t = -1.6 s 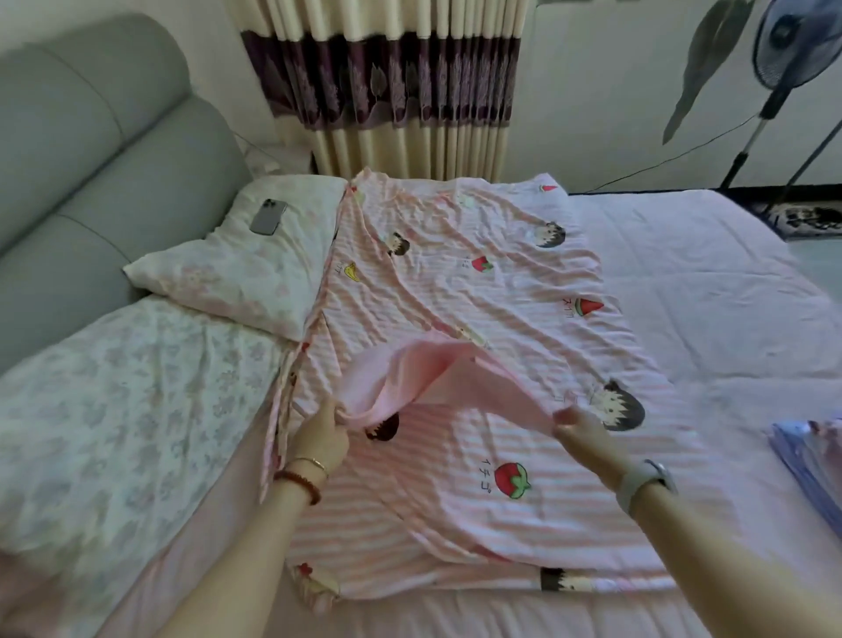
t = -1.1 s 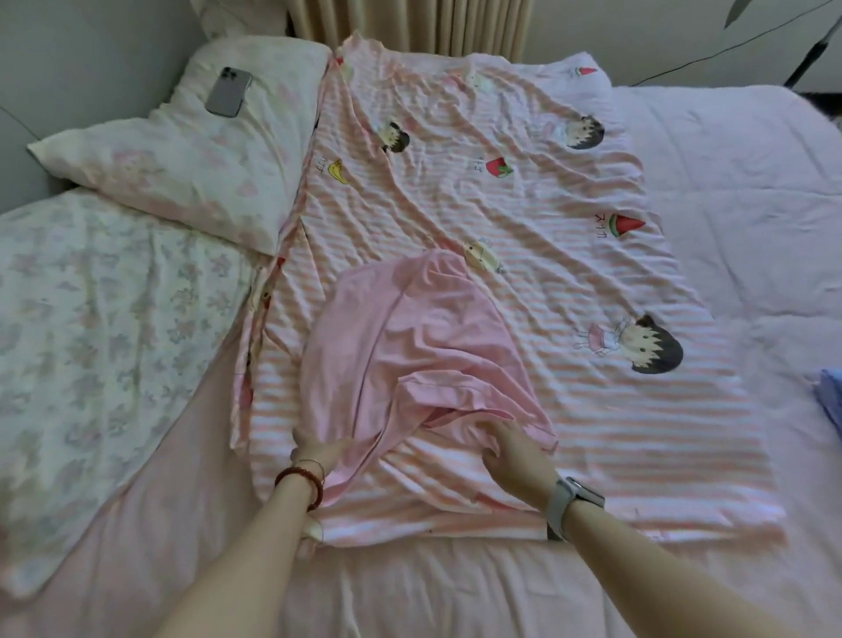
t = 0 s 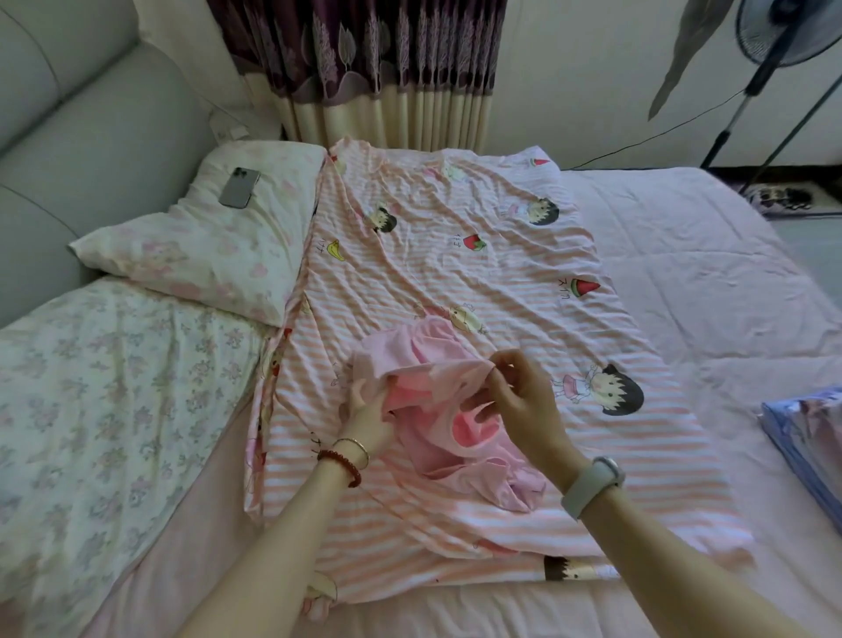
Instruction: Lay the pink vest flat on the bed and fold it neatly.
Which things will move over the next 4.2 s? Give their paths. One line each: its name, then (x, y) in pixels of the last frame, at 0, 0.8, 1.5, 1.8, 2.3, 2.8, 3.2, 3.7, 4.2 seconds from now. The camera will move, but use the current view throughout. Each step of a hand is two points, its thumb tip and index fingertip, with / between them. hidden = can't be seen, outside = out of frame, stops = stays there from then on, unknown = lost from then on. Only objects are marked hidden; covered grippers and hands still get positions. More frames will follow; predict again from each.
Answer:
pink vest: (441, 410) (524, 373) (747, 323) (663, 427) (527, 338) (494, 430) (496, 436) (488, 453) (491, 460)
left hand: (397, 412)/(395, 363) (426, 245)/(382, 180) unknown
right hand: (487, 369)/(486, 373) (742, 298)/(756, 276) unknown

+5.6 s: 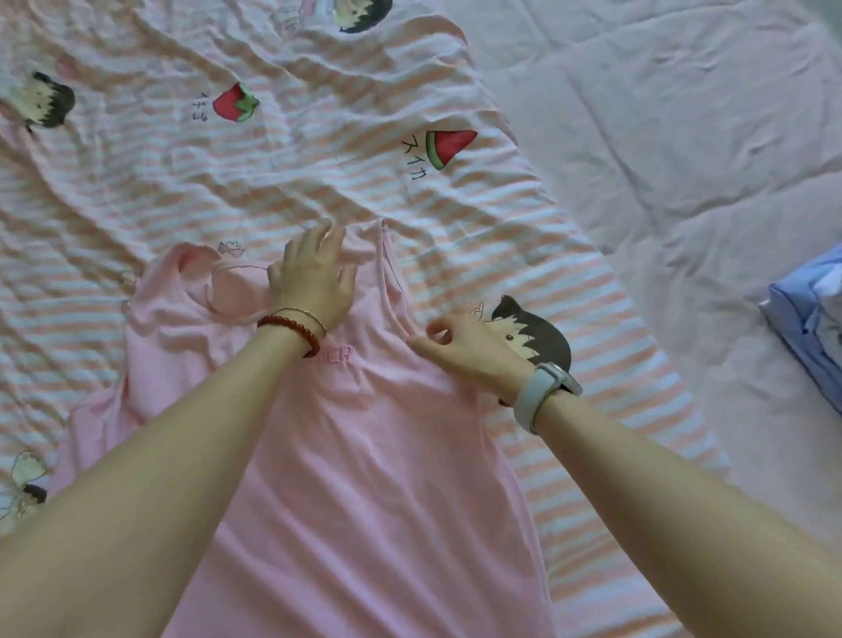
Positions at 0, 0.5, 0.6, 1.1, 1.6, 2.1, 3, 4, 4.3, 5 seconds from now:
pink vest: (349, 493) (390, 424) (405, 437) (333, 438) (291, 413) (322, 410) (308, 395) outside outside outside
left hand: (347, 259)/(337, 220) (409, 165)/(406, 160) (420, 185)/(414, 166) (158, 264)/(156, 275) (136, 204)/(139, 222) (181, 254)/(168, 223) (154, 184)/(147, 194) outside outside (156, 558)/(151, 507)
right hand: (409, 337)/(437, 360) (500, 314)/(505, 312) (502, 322)/(508, 318) (335, 265)/(317, 243) (280, 266)/(280, 268) (386, 219)/(366, 178) (403, 180)/(407, 183) outside outside (479, 506)/(477, 458)

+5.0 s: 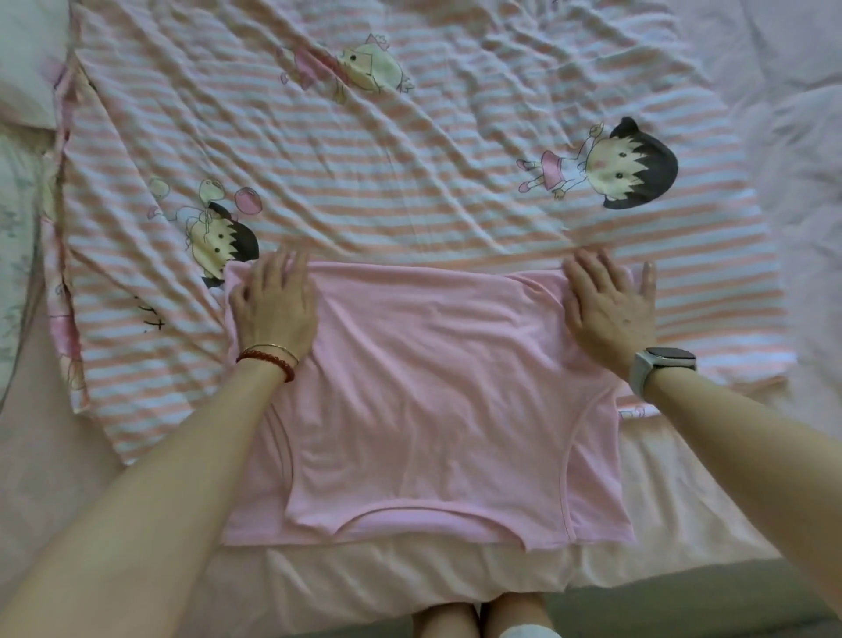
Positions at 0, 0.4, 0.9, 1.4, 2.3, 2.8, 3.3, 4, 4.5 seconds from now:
pink vest: (434, 401) (430, 394) (425, 391) (415, 399) (324, 411) (327, 404) (304, 399) (305, 392) (338, 389)
left hand: (306, 279)/(300, 244) (240, 256)/(234, 261) (453, 391)/(452, 333) (408, 349)/(416, 332) (251, 323)/(239, 357) (290, 378)/(254, 390) (256, 387)/(247, 395) (252, 462)/(252, 472) (243, 491)/(236, 509)
right hand: (564, 289)/(565, 259) (620, 260)/(624, 265) (610, 309)/(614, 321) (518, 334)/(510, 268) (328, 522)/(316, 513) (280, 299)/(267, 282) (248, 270)/(259, 280) (290, 265)/(291, 235) (419, 504)/(426, 489)

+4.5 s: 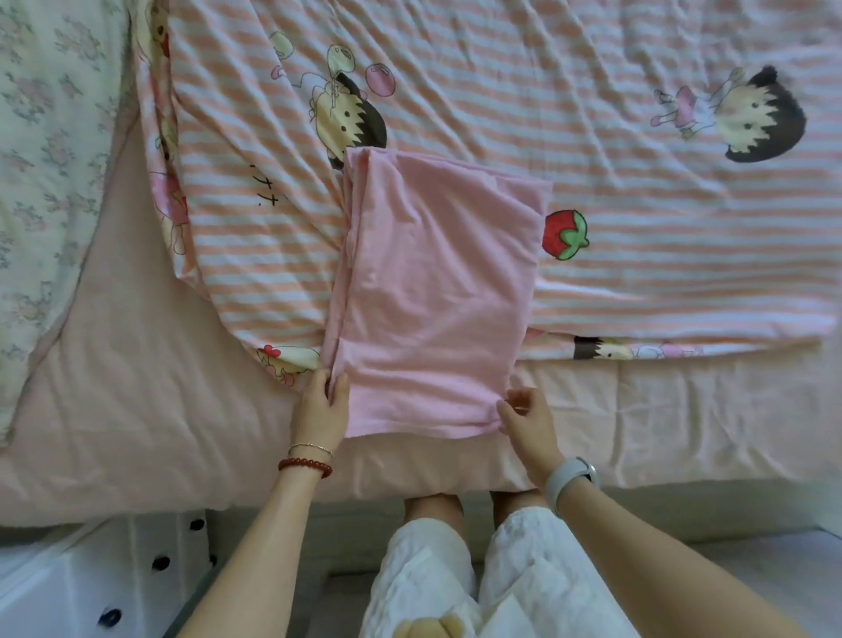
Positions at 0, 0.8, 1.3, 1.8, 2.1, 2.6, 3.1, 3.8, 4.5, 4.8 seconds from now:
pink vest: (437, 296) (428, 298) (426, 297) (437, 308) (435, 305) (440, 301) outside (588, 138) (538, 216) (525, 219)
left hand: (342, 374)/(339, 389) (324, 371)/(324, 383) (333, 369)/(314, 366) (388, 207)/(334, 181) (367, 155)/(363, 164) (387, 168)/(392, 168) outside (453, 288)/(484, 273) (486, 263)/(490, 235) (519, 114)/(517, 83)
right hand: (497, 407)/(504, 396) (496, 451)/(488, 457) (491, 438)/(486, 435) (553, 235)/(558, 229) (556, 182)/(549, 183) (553, 196)/(550, 197) outside (688, 264)/(670, 249) (663, 196)/(650, 186) (658, 92)/(655, 80)

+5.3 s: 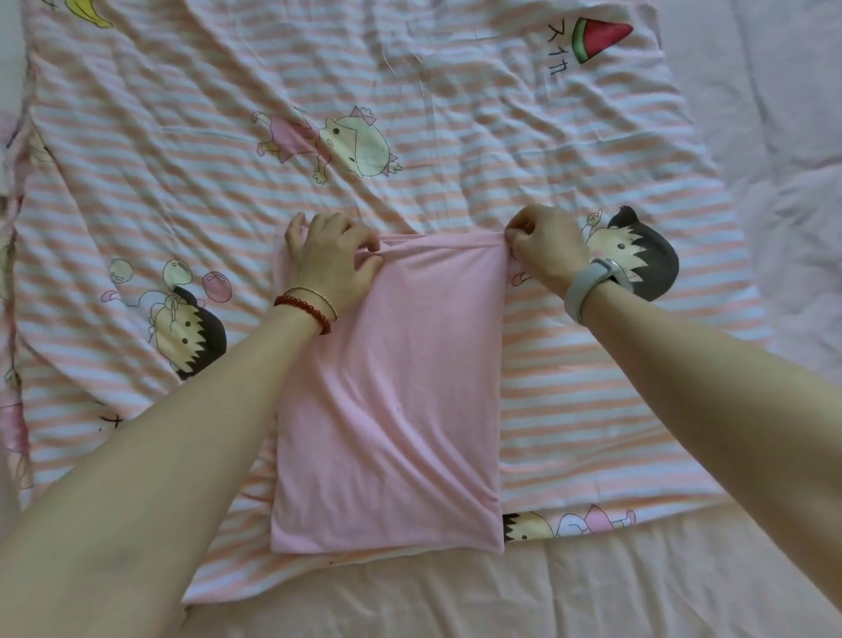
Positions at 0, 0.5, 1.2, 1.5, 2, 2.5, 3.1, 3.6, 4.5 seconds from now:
pink vest: (391, 392) (387, 382) (390, 382) (397, 381) (397, 379) (398, 373) (401, 433) (401, 344) (407, 416)
left hand: (375, 249)/(366, 245) (412, 394)/(405, 351) (379, 471)/(301, 418) (381, 475)/(299, 414) (376, 416)/(324, 345) (327, 500)/(292, 487) (307, 565)/(285, 536) (242, 280)/(273, 294) (318, 425)/(317, 420)
right hand: (519, 230)/(503, 231) (485, 337)/(499, 337) (426, 408)/(405, 371) (506, 310)/(497, 266) (468, 251)/(465, 212) (478, 483)/(492, 439) (508, 559)/(521, 530) (539, 317)/(515, 300) (505, 395)/(507, 426)

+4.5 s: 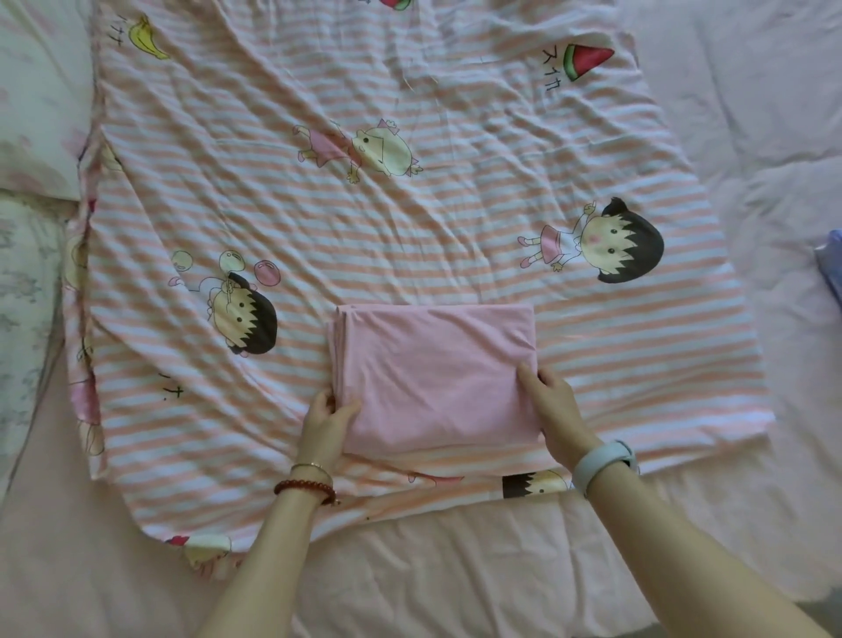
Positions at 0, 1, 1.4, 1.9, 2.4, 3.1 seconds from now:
pink vest: (437, 378) outside outside outside outside outside
left hand: (357, 391)/(355, 388) (745, 514)/(755, 543) outside outside outside outside
right hand: (520, 361)/(523, 387) outside outside outside outside outside

